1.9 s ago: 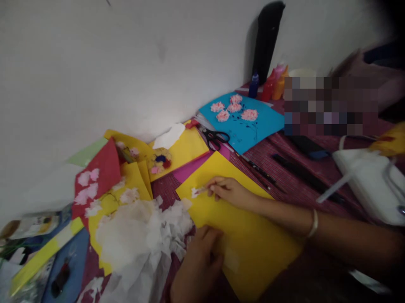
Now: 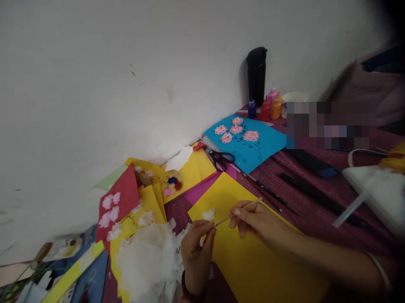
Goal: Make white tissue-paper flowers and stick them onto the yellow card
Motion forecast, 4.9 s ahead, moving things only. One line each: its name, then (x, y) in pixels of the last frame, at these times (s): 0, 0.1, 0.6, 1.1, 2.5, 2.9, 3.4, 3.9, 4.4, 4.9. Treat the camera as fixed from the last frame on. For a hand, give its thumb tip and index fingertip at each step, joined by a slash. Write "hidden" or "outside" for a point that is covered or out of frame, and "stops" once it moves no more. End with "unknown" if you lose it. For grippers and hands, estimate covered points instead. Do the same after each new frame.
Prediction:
wooden pencil: (235, 214) (237, 209) (235, 191) (226, 200) (230, 199) (236, 210) (225, 216) (218, 205) (218, 209) (224, 200)
small white tissue square: hidden hidden hidden hidden hidden hidden (196, 228) (200, 219) (193, 219) (206, 229)
left hand: (213, 230)/(216, 229) (215, 228)/(221, 225) (214, 214)/(216, 209) (204, 214)/(205, 217) (202, 216)/(204, 207) (198, 255)/(203, 242) (190, 224)/(190, 228) (195, 219)/(196, 222) (196, 219)/(192, 214) (201, 226)/(200, 229)
right hand: (231, 209)/(233, 217) (231, 203)/(232, 216) (232, 187)/(233, 193) (223, 200)/(227, 210) (224, 196)/(227, 204) (230, 209)/(233, 215) (226, 214)/(229, 226) (219, 207)/(221, 218) (219, 209)/(221, 220) (223, 197)/(224, 206)

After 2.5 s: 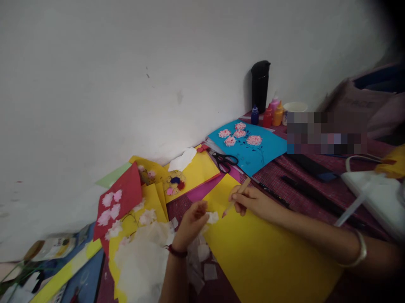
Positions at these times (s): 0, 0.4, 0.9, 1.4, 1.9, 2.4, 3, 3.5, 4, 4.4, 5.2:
wooden pencil: (236, 197) (241, 208) (231, 213) (223, 203) (223, 207) (230, 198) (231, 219) (235, 224) (231, 225) (229, 230) (231, 230)
small white tissue square: hidden hidden (201, 225) (204, 217) (196, 217) (210, 227) (202, 216) stops
small white tissue square: hidden hidden hidden hidden hidden hidden hidden (209, 245) (208, 239) (214, 235) (213, 221)
left hand: (206, 214)/(208, 206) (201, 253)/(207, 240) (196, 221)/(195, 224) (199, 217)/(200, 221) (200, 217)/(196, 213) (206, 223)/(205, 227) (211, 222)/(211, 221) (205, 240)/(208, 248) (210, 238)/(208, 242) (216, 232)/(217, 236) (222, 239)/(227, 242)
right hand: (231, 194)/(232, 202) (236, 207)/(238, 214) (232, 212)/(235, 224) (224, 205)/(225, 216) (224, 206)/(226, 218) (229, 195)/(229, 205) (232, 220)/(227, 227) (235, 219)/(238, 237) (239, 221)/(234, 230) (236, 228)/(230, 235) (232, 222)/(236, 234)

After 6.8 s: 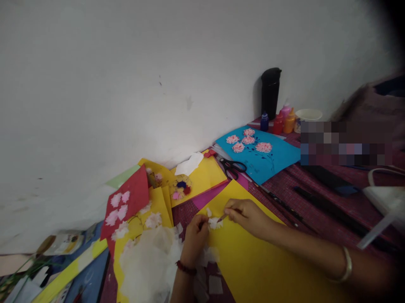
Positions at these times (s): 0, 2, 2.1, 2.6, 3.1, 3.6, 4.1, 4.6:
wooden pencil: (224, 216) (238, 224) (237, 226) (247, 211) (229, 207) (176, 219) hidden hidden
left hand: (206, 223)/(209, 223) (217, 225)/(213, 229) (218, 226)/(215, 229) (220, 234)/(219, 227) (214, 222)/(216, 227) (201, 228)/(200, 235) (212, 225)/(213, 227) (215, 227)/(219, 228)
right hand: (226, 210)/(228, 220) (240, 228)/(231, 230) (240, 228)/(233, 232) (244, 211)/(240, 213) (222, 210)/(223, 216) (215, 231)/(213, 229) (215, 215)/(216, 218) (222, 228)/(202, 215)

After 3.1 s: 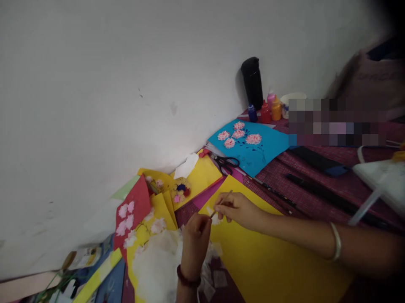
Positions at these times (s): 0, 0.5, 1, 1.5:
wooden pencil: (220, 205) (176, 223) hidden hidden
left hand: (210, 220)/(213, 225) (200, 227)/(201, 234) (211, 223)/(212, 225) (215, 224)/(218, 224)
right hand: (214, 209)/(216, 214) (214, 228)/(213, 227) (214, 212)/(215, 216) (217, 225)/(197, 216)

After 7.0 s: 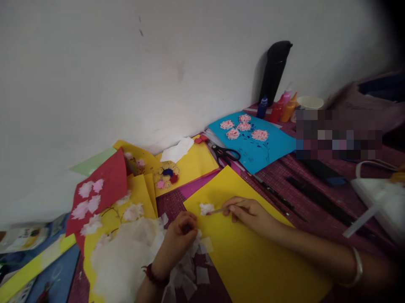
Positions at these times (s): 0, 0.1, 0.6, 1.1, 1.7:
wooden pencil: (223, 210) (224, 206) (234, 207) (227, 214) hidden
left hand: (194, 231)/(196, 233) (194, 234)/(197, 235) (204, 214)/(205, 217) (203, 212)/(204, 215) (194, 233)/(198, 218)
right hand: (229, 206)/(224, 211) (229, 204)/(223, 207) (241, 202)/(236, 210) (232, 218)/(225, 221) (200, 204)/(200, 209)

